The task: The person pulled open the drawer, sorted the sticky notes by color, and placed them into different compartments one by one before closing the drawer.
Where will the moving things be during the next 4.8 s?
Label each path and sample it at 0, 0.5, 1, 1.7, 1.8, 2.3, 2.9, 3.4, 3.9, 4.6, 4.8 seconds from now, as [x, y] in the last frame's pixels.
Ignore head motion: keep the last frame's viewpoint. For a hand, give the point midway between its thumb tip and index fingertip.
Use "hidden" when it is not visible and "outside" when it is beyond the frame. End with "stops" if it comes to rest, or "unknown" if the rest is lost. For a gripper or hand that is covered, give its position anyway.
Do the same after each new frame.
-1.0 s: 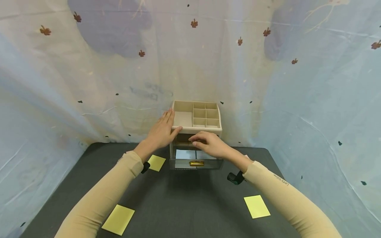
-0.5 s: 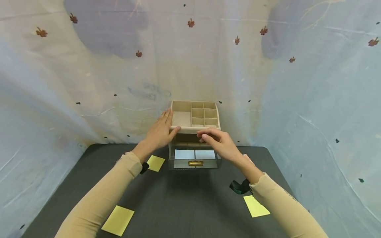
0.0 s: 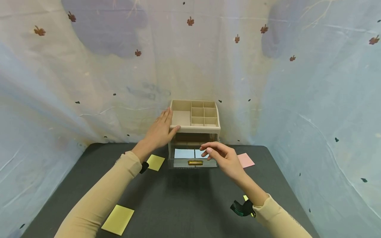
clear drawer with gold handle: [194, 157] [194, 157] [194, 157] [194, 158] [194, 158] [194, 155] [194, 153] [193, 150] [194, 146] [194, 142] [194, 141]
right hand: [201, 149] [200, 168] [196, 172] [192, 166] [192, 165] [192, 163] [191, 160] [191, 156] [191, 152] [191, 146] [191, 145]

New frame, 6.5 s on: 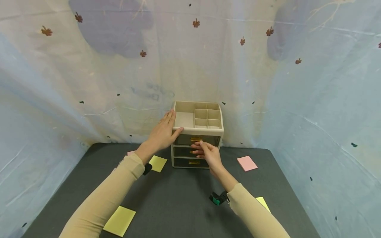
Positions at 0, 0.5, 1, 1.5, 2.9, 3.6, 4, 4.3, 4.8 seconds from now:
clear drawer with gold handle: [192, 151] [192, 151] [192, 151] [195, 153] [195, 154] [195, 158] [195, 161] [194, 163] [195, 167]
right hand: [194, 143] [192, 155] [194, 155] [193, 153] [193, 157] [193, 163] [193, 167] [192, 170] [193, 175]

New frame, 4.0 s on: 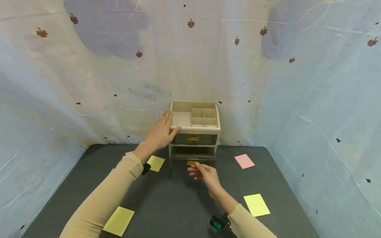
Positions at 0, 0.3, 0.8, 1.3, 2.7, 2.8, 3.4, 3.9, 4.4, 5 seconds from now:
clear drawer with gold handle: [192, 159] [192, 162] [192, 165] stops
right hand: [190, 166] [190, 169] [191, 174] [190, 179] [230, 180] [235, 179] [255, 183] [256, 193] [254, 196] [253, 199]

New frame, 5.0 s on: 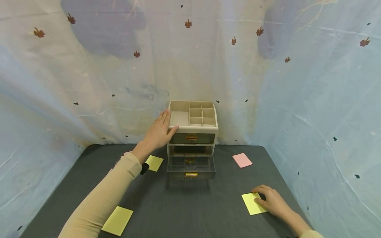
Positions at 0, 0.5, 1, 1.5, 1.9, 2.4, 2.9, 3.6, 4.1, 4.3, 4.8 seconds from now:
yellow sticky note pad: [254, 204] [255, 203] [255, 203] [256, 201] [251, 195] [245, 183] [239, 169] [226, 156] [213, 153] [206, 155] [193, 157]
right hand: [250, 196] [249, 198] [252, 198] [256, 194] [253, 188] [251, 176] [246, 163] [232, 151] [217, 148] [211, 149] [197, 152]

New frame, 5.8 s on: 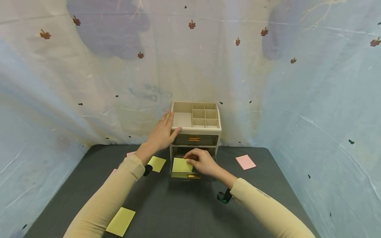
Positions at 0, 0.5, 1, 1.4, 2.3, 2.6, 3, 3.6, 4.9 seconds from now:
right hand: [183, 161] [181, 162] [181, 162] [181, 164] [182, 162] [184, 157] [194, 145] [211, 123] [209, 120]

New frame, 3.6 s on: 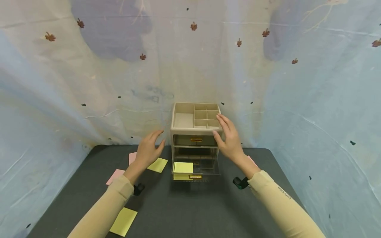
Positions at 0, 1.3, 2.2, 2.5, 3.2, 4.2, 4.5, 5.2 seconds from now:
yellow sticky note pad: [158, 165] [158, 165] [158, 164] [158, 163] [156, 163] [155, 163] [156, 160] [157, 149]
left hand: [162, 136] [154, 155] [156, 161] [155, 161] [152, 157] [149, 157] [149, 154] [146, 144]

